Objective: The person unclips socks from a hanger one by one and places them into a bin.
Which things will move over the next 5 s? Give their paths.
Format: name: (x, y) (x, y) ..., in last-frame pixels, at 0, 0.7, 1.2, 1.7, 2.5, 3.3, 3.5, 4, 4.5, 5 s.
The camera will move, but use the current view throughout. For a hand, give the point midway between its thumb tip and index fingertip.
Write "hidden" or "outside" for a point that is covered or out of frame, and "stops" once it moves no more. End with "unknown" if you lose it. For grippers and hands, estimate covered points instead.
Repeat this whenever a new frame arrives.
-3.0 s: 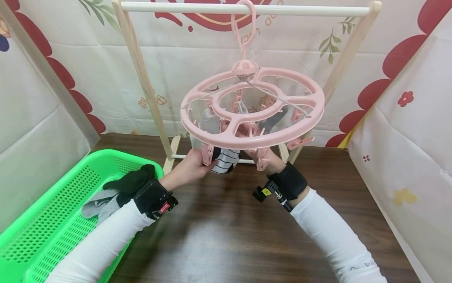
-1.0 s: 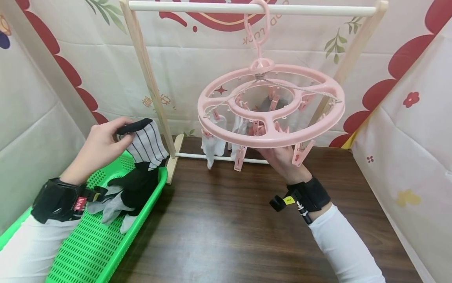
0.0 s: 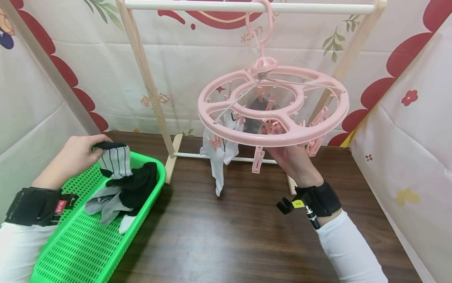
pink round clip hanger: (271, 102) (271, 102) (271, 102) (270, 102) (260, 101) stops
striped sock with black cuff: (116, 161) (132, 166) (125, 168) stops
white sock: (218, 167) (218, 167) (218, 167) (214, 167) (203, 168) (198, 175) (200, 178) (205, 178) (205, 185) (208, 191)
left hand: (114, 145) (152, 155) (192, 158) (219, 153) (204, 167) (203, 172) (207, 175) (212, 178) (210, 184) (212, 190)
right hand: (278, 123) (279, 123) (279, 124) (279, 123) (254, 156) (223, 196) (219, 192) (223, 157) (218, 151) (212, 147)

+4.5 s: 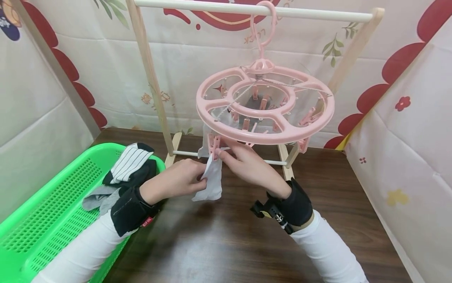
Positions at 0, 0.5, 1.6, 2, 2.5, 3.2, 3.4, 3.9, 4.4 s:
white sock: (210, 178) (213, 185) (209, 191) (194, 183) (163, 167) (107, 173) (104, 187) (111, 195) hidden
left hand: (211, 180) (213, 186) (211, 189) (195, 180) (165, 161) (114, 158) (122, 169) (144, 185) unknown
right hand: (220, 148) (215, 143) (239, 143) (257, 140) (269, 148) (285, 146) (288, 145) (289, 145) unknown

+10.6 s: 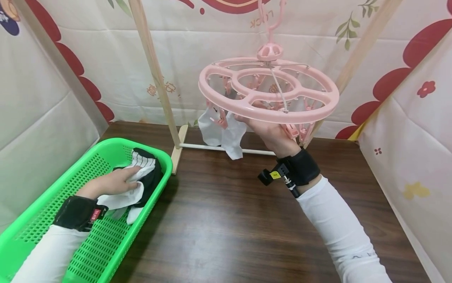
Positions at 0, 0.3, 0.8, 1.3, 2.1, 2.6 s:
white sock: (138, 175) (139, 172) (128, 180) (128, 180) (128, 180) hidden
white sock: (233, 138) (233, 138) (233, 138) (233, 138) (230, 145) (191, 138)
left hand: (149, 177) (150, 172) (168, 154) (218, 147) (225, 140) (192, 133)

